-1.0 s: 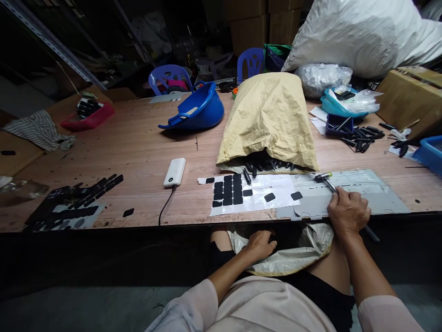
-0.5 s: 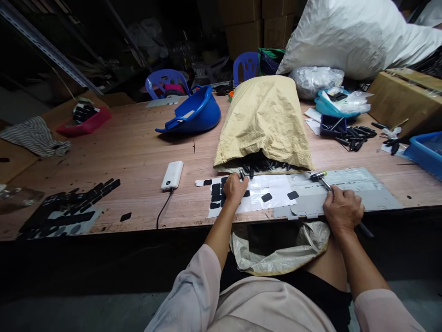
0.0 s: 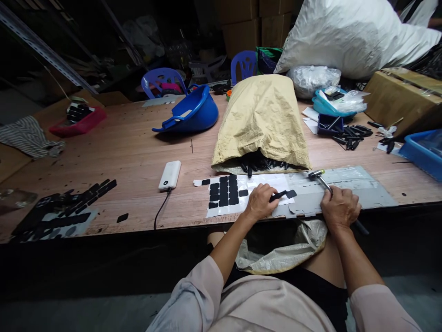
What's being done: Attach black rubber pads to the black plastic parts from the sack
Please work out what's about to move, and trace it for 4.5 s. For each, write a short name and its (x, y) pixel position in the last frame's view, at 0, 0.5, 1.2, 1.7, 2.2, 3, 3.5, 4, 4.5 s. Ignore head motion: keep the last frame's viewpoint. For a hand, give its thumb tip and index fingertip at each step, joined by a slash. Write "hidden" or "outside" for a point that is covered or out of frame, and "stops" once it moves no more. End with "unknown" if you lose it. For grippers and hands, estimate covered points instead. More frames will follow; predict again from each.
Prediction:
small metal hammer: (327, 186) (320, 191) (288, 210) (302, 204) (330, 182) (327, 181) stops
oblong black plastic part: (249, 172) (249, 172) (249, 172) (249, 172) (249, 172) (249, 172) (249, 172) (246, 177) (279, 198)
left hand: (274, 198)/(275, 195) (281, 203)/(279, 197) (280, 202)/(280, 199) (280, 202)/(281, 198) (280, 203)/(279, 198) (269, 237)/(266, 240) (272, 208)/(270, 214) (248, 182)/(246, 183) (279, 203)/(277, 199)
right hand: (327, 191)/(329, 188) (319, 197)/(318, 195) (294, 217)/(288, 205) (305, 211)/(301, 200) (330, 186)/(331, 181) stops

